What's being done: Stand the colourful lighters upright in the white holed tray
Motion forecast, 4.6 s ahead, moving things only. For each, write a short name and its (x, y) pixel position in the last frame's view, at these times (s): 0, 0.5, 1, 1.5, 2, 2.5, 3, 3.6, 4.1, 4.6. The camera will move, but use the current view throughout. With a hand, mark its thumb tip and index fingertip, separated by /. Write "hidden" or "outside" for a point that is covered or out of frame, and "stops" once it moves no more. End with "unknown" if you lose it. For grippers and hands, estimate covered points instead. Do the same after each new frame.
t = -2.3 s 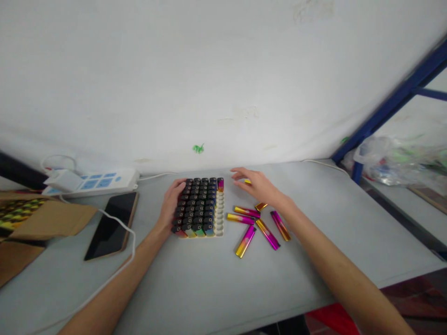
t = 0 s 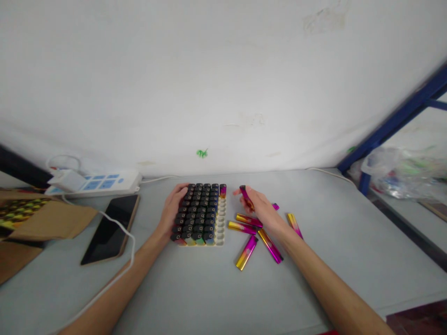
pink and gold lighter: (245, 195) (226, 195) stops
pink and gold lighter: (248, 220) (248, 220) (248, 220) (245, 218) (250, 194) (248, 197) (255, 197) (251, 202) (237, 200) (226, 199)
right hand: (242, 185)/(236, 200) (225, 192)/(230, 197) (223, 198)/(227, 199) (241, 217)/(245, 216) (242, 193)/(240, 190) (243, 192)/(242, 204) (243, 191)/(254, 208) (238, 198)/(249, 211) (233, 198)/(234, 201) (226, 199)/(228, 199)

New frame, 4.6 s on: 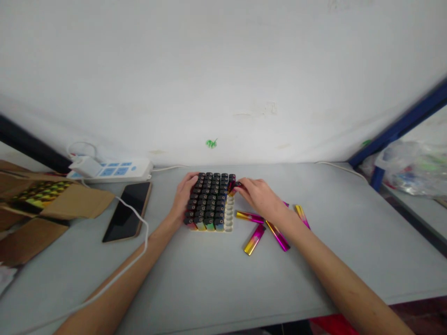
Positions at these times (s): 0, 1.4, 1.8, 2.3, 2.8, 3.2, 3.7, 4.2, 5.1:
pink and gold lighter: (249, 217) (248, 215) (257, 193) (260, 186) (261, 195) (253, 193) (236, 191) (231, 194) (233, 190)
pink and gold lighter: (286, 204) (286, 204) (286, 204) (286, 204) (286, 204) (286, 204) (286, 204) (286, 204) (262, 175)
right hand: (235, 188)/(236, 189) (250, 219)/(252, 215) (252, 194)/(253, 194) (253, 186)/(256, 195) (251, 196)/(259, 206) (247, 193)/(248, 200) (234, 190)/(239, 199) (236, 198)/(240, 200) (254, 179)/(254, 176)

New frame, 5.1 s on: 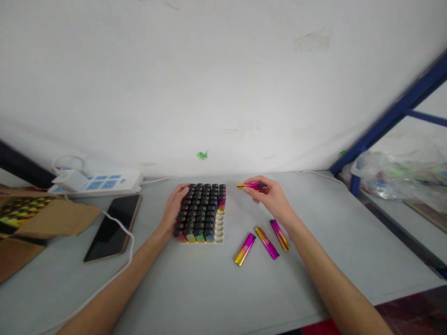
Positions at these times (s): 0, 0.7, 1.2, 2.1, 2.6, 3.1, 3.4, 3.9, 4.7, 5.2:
pink and gold lighter: (249, 186) (249, 193) (248, 204) (225, 209) stops
pink and gold lighter: (279, 234) (279, 234) (279, 234) (279, 234) (279, 234) (279, 234) (279, 234) (281, 236) (264, 198) (250, 197)
right hand: (243, 189)/(244, 186) (242, 193)/(245, 205) (237, 204)/(248, 215) (226, 209)/(226, 210) (223, 215)/(221, 213) (229, 214)/(218, 214) (229, 213)/(218, 212) (276, 219)/(275, 216) (260, 201)/(264, 197) (243, 198)/(249, 210)

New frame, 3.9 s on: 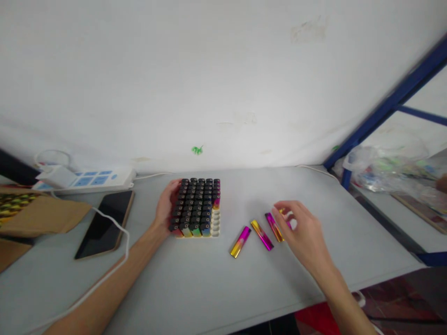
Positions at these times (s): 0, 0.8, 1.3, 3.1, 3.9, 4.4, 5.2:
pink and gold lighter: (275, 227) (259, 191) (245, 191) (228, 208) (221, 208) (217, 207) (216, 206)
right hand: (270, 212)/(269, 209) (254, 195)/(258, 191) (238, 192)/(244, 204) (226, 204)/(231, 213) (222, 212)/(221, 212) (215, 212)/(222, 212) (242, 240)/(244, 234)

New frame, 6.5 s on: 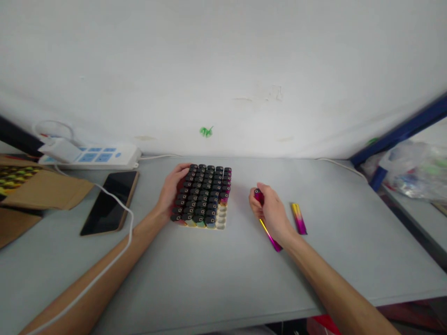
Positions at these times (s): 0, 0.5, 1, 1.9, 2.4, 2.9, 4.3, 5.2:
pink and gold lighter: (258, 196) (253, 195) (238, 204) (223, 203) stops
pink and gold lighter: (270, 234) (270, 234) (270, 234) (270, 234) (269, 220) (254, 181) (254, 192) (226, 207)
right hand: (253, 182)/(260, 205) (253, 177)/(244, 201) (237, 197)/(240, 202) (233, 206)/(241, 205) (258, 220)/(257, 218) (247, 178)/(244, 172) (243, 188)/(249, 199) (227, 213)/(231, 215)

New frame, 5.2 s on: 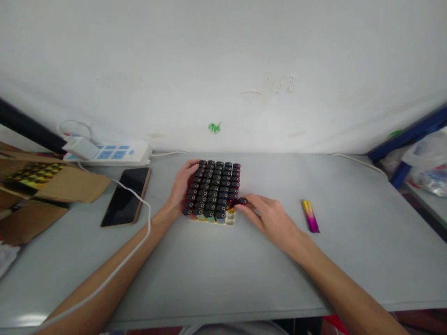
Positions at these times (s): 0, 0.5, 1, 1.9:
pink and gold lighter: (310, 216) (310, 216) (304, 209) (273, 187)
right hand: (237, 208)/(241, 211) (232, 214)/(240, 211) (298, 207)/(300, 205) (268, 176)/(263, 190)

